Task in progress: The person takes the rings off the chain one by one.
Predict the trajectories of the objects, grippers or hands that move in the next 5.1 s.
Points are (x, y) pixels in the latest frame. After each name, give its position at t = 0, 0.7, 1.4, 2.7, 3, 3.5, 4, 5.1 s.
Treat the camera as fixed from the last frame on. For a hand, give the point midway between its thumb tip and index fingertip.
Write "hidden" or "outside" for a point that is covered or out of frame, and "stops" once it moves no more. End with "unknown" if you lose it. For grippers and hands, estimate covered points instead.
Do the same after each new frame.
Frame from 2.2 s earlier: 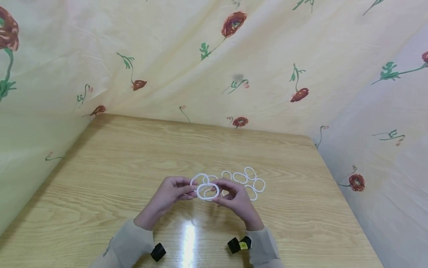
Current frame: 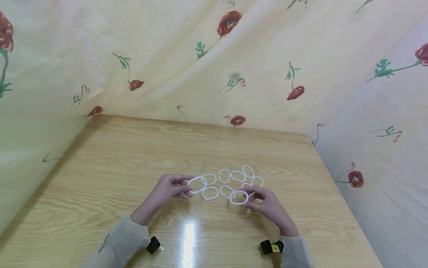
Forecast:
white oval plastic ring: (197, 185) (197, 185) (196, 185) (209, 194) (213, 198) (219, 204) (221, 205) (224, 204)
left hand: (199, 183) (199, 184) (198, 185) (210, 192) (216, 196) (222, 202) (226, 204) (227, 207)
right hand: (249, 198) (254, 204) (254, 202) (251, 198) (255, 200) (258, 201) (259, 202) (262, 204)

